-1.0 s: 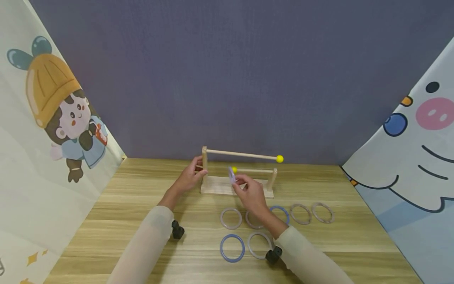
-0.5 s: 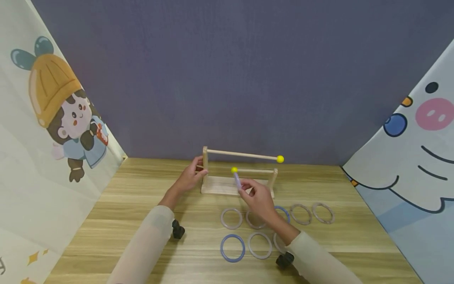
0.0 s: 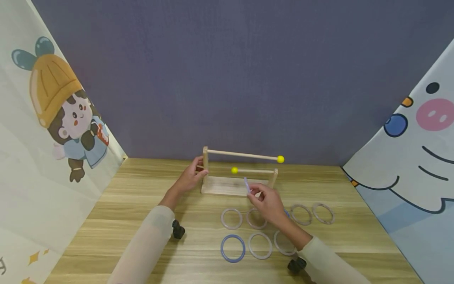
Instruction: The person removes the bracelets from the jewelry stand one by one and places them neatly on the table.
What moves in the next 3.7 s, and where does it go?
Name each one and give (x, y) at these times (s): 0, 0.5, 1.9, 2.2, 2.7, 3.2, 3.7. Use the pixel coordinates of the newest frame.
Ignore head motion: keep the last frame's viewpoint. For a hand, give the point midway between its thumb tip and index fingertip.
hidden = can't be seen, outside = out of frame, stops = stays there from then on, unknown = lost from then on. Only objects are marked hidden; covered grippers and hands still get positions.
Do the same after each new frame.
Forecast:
light purple bracelet: (248, 186) (258, 191) (289, 218) (294, 224) (299, 232) (305, 237) (308, 239)
right hand: (250, 194) (261, 200) (294, 227) (298, 234) (305, 242) (311, 249) (313, 254)

